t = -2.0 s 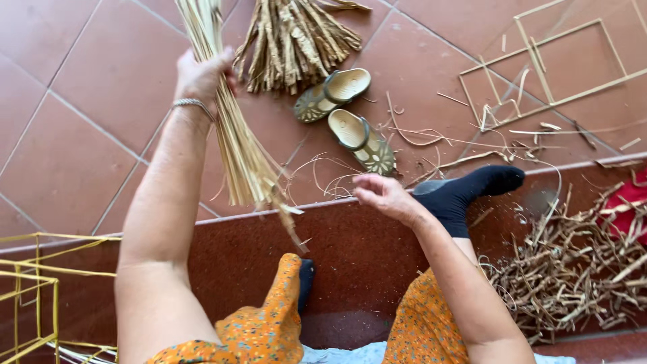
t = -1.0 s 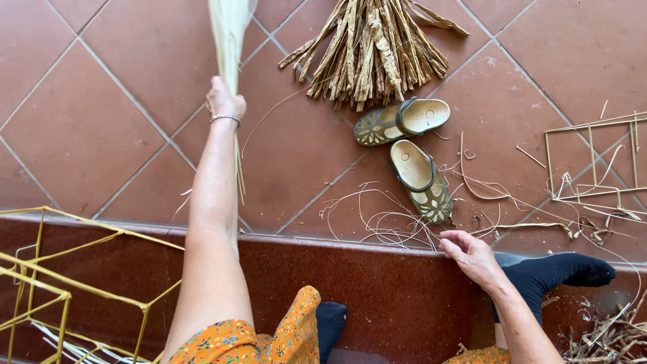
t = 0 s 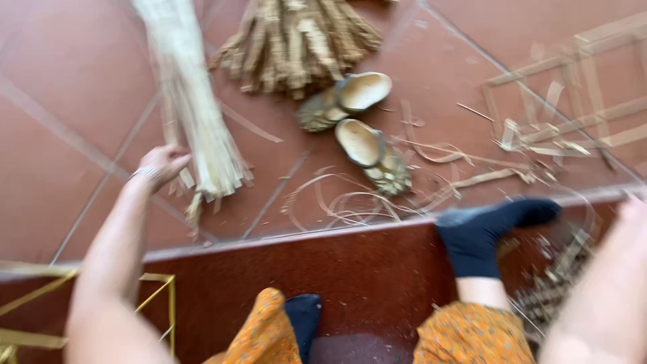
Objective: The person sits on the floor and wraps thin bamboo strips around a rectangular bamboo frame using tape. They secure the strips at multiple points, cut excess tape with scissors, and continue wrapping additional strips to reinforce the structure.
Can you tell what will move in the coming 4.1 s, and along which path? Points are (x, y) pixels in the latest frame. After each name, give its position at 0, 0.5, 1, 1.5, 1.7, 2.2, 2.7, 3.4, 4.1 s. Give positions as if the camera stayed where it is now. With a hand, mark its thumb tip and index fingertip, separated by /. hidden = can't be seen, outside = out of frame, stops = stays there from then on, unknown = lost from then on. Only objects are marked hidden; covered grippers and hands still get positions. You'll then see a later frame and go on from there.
thin tan rectangular box frame: (571, 86) (590, 97) (619, 172) outside outside (397, 334) (393, 334) (394, 325) outside
left hand: (192, 158)/(185, 153) (202, 167)/(199, 158) (279, 237)/(279, 195) outside outside outside outside outside outside

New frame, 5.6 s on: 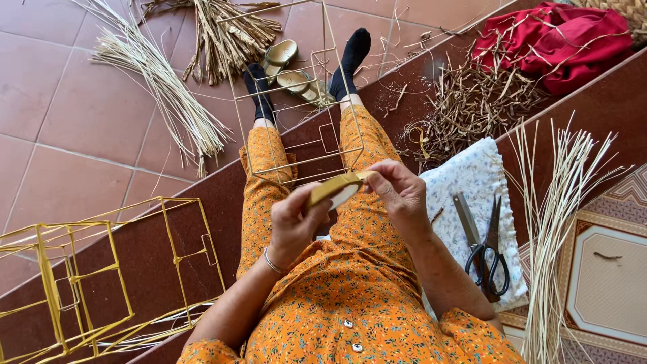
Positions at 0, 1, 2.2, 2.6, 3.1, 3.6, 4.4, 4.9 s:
roll of yellow tape: (335, 191) (348, 183) (343, 200) (345, 208) (347, 207) (344, 195) (328, 188) (316, 175)
left hand: (328, 202)/(328, 185) (339, 205)/(339, 184) (350, 224)/(351, 206) (335, 209)/(340, 189) (319, 186)/(337, 175) (329, 200)/(328, 171) (317, 193)/(322, 195) (312, 172)/(316, 171)
right hand: (374, 178)/(368, 177) (359, 189)/(352, 193) (388, 188)/(388, 177) (376, 204)/(371, 190) (380, 178)/(380, 173) (376, 166)/(377, 167) (366, 153)/(367, 153) (367, 150)/(367, 151)

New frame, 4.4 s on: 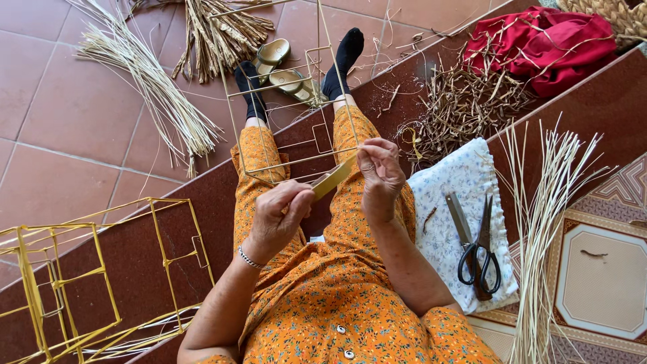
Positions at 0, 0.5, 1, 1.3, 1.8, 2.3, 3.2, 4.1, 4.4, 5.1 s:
thin tan rectangular box frame: (288, 96) (291, 95) (290, 95) (292, 94) (285, 99) (285, 102) (286, 99) (309, 78) (310, 78) (314, 81)
roll of yellow tape: (321, 188) (309, 175) (299, 172) (282, 180) (232, 191) (225, 187) (208, 180) hidden hidden hidden
left hand: (311, 192)/(315, 195) (305, 172)/(310, 171) (285, 171)/(290, 172) (269, 171)/(276, 174) (240, 180)/(238, 183) (254, 181)/(228, 183) (258, 170)/(255, 172) (346, 169)/(339, 164) (351, 171)/(345, 166) (351, 173)/(343, 169)
right hand: (360, 153)/(361, 153) (361, 151)/(360, 151) (361, 149)/(370, 137) (364, 148)/(372, 141) (365, 148)/(373, 146) (366, 149)/(372, 147) (354, 150)/(356, 147) (384, 110)/(373, 107) (399, 95)/(384, 97) (372, 124)/(362, 120)

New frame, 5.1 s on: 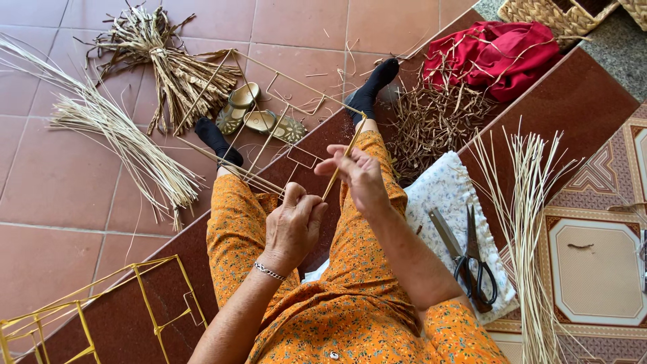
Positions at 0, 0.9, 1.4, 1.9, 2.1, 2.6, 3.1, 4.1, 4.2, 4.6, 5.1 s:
thin tan rectangular box frame: (273, 126) (277, 125) (280, 152) (278, 149) (278, 153) (291, 144) (290, 143) (292, 145) (292, 144) (293, 145) (299, 145)
roll of yellow tape: hidden hidden hidden hidden hidden (331, 208) (342, 231) (301, 203) (292, 202) (197, 201) (179, 197)
left hand: (325, 205)/(317, 203) (332, 213)/(322, 209) (361, 207)/(347, 209) (358, 201)/(347, 195) (358, 213)/(345, 187) (322, 221)/(312, 201) (349, 264)/(347, 248) (299, 208)/(291, 204) (290, 208)/(279, 208) (206, 199)/(211, 199) (191, 191)/(183, 191)
right hand: (340, 153)/(330, 150) (373, 107)/(367, 127) (364, 94)/(360, 114) (361, 179)/(349, 185) (360, 181)/(353, 186) (365, 174)/(361, 179) (369, 174)/(364, 180) (360, 199)/(362, 201) (361, 200)/(362, 202) (364, 201)/(365, 202) (369, 202)/(372, 201)

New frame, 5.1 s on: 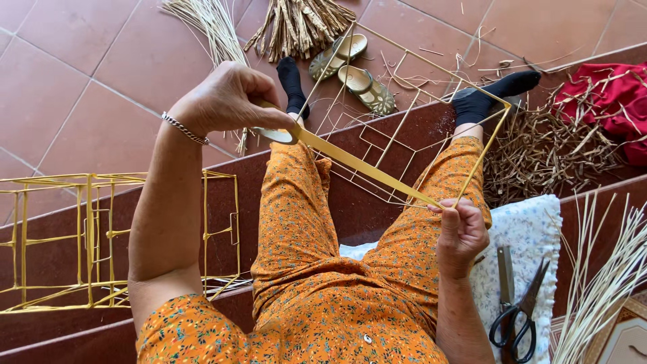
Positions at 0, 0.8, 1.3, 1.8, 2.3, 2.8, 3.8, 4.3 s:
thin tan rectangular box frame: (399, 121) (401, 120) (386, 111) (382, 111) (387, 106) (385, 109) (384, 104) (388, 98)
roll of yellow tape: (273, 125) (284, 117) hidden hidden hidden hidden hidden hidden
left hand: (288, 125)/(277, 121) (296, 126)/(295, 118) (340, 191)/(326, 193) (345, 195)/(327, 200) (348, 193)/(330, 198) (347, 196)/(329, 202) (344, 193)/(329, 193) (348, 189)/(341, 184)
right hand: (447, 210)/(448, 210) (454, 203)/(451, 204) (500, 120)/(509, 116) (463, 131)/(466, 127) (437, 137)/(444, 126) (492, 111)/(475, 112) (374, 170)/(370, 162) (369, 174)/(363, 169)

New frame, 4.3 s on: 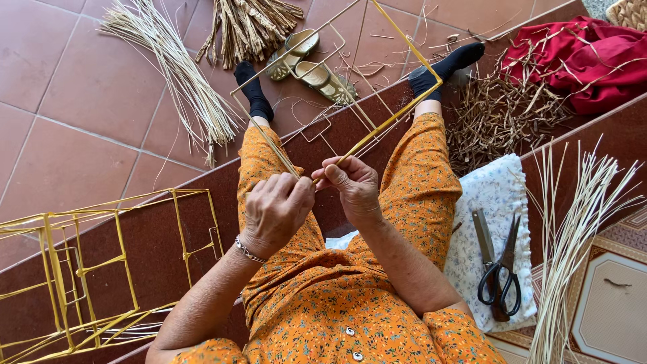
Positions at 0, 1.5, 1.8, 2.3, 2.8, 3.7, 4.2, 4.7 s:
thin tan rectangular box frame: (334, 91) (334, 102) (334, 100) (332, 104) (333, 103) (329, 95) (320, 97) (326, 94)
roll of yellow tape: hidden hidden hidden hidden hidden (299, 194) (280, 198) (288, 200)
left hand: (313, 185)/(305, 182) (314, 190)/(305, 193) (314, 190)/(304, 193) (312, 193)/(302, 195) (314, 192)/(302, 196) (318, 199)/(298, 166) (290, 203)/(281, 177) (294, 191)/(285, 181)
right hand: (332, 168)/(326, 164) (388, 128)/(384, 118) (396, 121)/(392, 114) (411, 107)/(407, 102) (422, 93)/(411, 90) (330, 161)/(328, 147) (303, 182)/(303, 176) (295, 188)/(305, 184)

